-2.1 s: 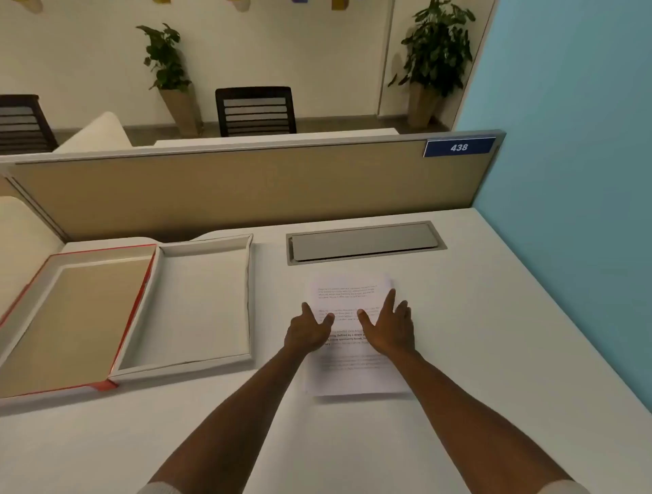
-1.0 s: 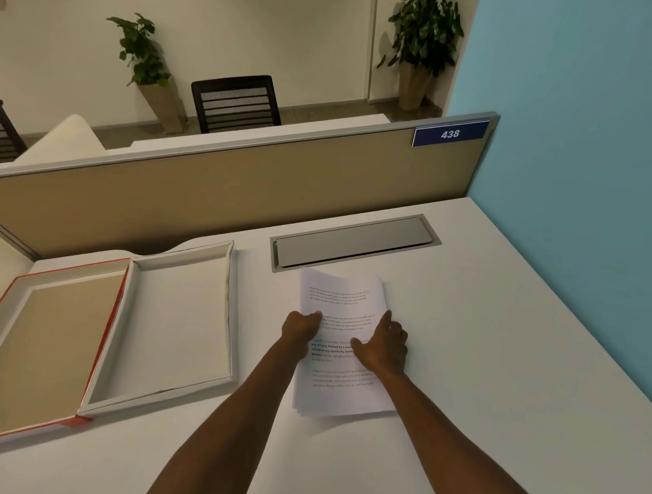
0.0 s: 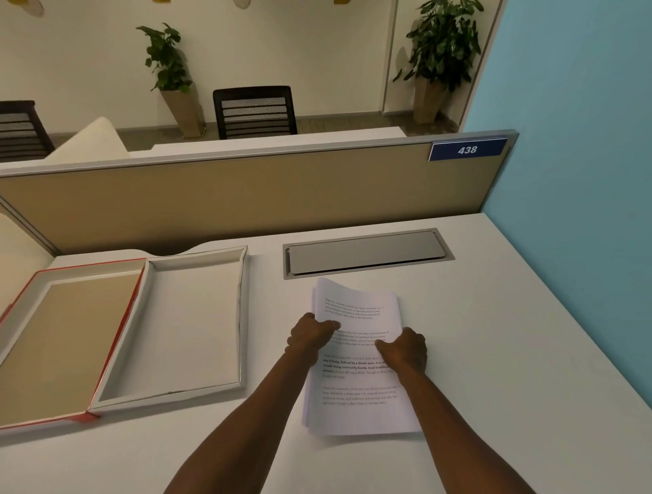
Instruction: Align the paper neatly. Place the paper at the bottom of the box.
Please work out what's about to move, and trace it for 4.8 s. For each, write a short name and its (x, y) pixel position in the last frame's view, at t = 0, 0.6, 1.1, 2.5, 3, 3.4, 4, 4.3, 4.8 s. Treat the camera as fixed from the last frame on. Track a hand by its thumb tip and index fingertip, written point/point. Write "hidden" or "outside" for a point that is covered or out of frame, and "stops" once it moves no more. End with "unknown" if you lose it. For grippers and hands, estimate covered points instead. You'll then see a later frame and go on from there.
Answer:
stack of printed paper: (360, 355) (359, 356) (360, 356) (360, 304) (361, 301) (360, 298) (357, 299) (333, 292) (193, 279)
left hand: (342, 323)/(325, 324) (339, 321)/(323, 323) (339, 322)/(322, 316) (331, 305)/(314, 275) (324, 272)/(311, 262) (324, 251)/(308, 240) (308, 302)/(306, 287) (284, 299)/(282, 282) (142, 261)/(145, 256)
right hand: (375, 341)/(398, 340) (375, 341)/(400, 338) (376, 340)/(400, 337) (386, 299)/(389, 285) (422, 250)/(408, 260) (416, 255)/(402, 264) (393, 315)/(399, 304) (376, 300)/(379, 287) (252, 269)/(252, 263)

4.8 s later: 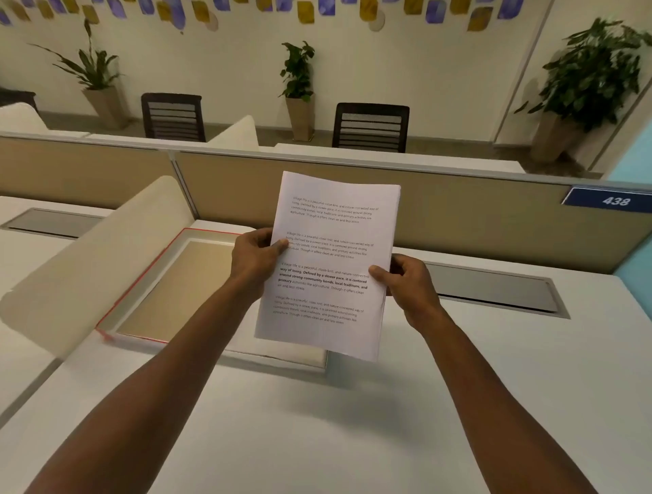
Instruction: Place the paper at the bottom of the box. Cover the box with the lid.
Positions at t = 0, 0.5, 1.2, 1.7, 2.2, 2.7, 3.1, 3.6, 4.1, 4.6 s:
stack of printed paper: (329, 265) (277, 280) (269, 287) (265, 289) stops
red-edged box lid: (181, 289) (181, 289) (181, 289) (181, 289) (181, 289) (181, 289) (196, 293) (181, 275) (192, 266) (206, 260)
left hand: (283, 240)/(285, 236) (259, 259)/(265, 266) (264, 262)/(258, 263) (268, 295)/(265, 277) (269, 308)/(269, 287) (164, 294)/(154, 277) (139, 298)/(126, 290) (121, 254)/(122, 252) (144, 240)/(153, 235) (167, 258)/(190, 275)
right hand: (368, 270)/(368, 264) (314, 280)/(319, 283) (303, 295)/(322, 291) (298, 305)/(318, 288) (292, 308)/(306, 296) (197, 311)/(212, 290) (200, 331)/(218, 310) (192, 316)/(214, 298) (164, 209)/(186, 206) (196, 220)/(195, 212)

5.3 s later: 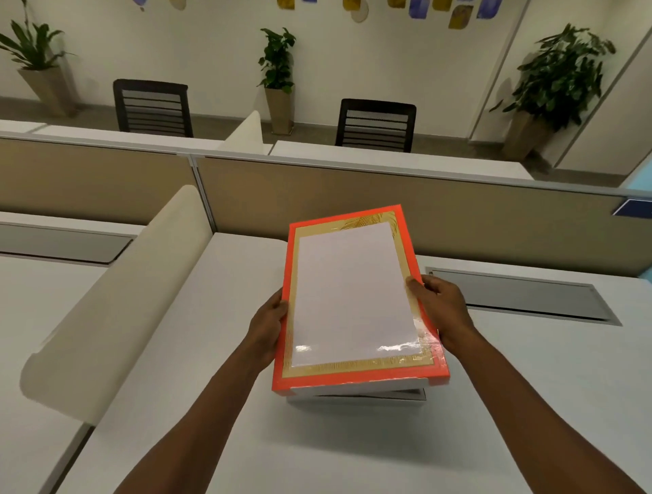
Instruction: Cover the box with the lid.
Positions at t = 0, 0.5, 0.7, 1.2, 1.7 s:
red-edged box lid: (354, 296) (351, 313) (353, 316) (355, 321) (352, 322)
left hand: (287, 302)/(297, 293) (301, 309)/(295, 300) (305, 309)/(301, 300) (304, 313)/(297, 300) (294, 329)/(303, 342)
right hand: (410, 278)/(409, 280) (404, 321)/(404, 308) (405, 322)/(404, 310) (412, 330)/(407, 325) (413, 354)/(416, 343)

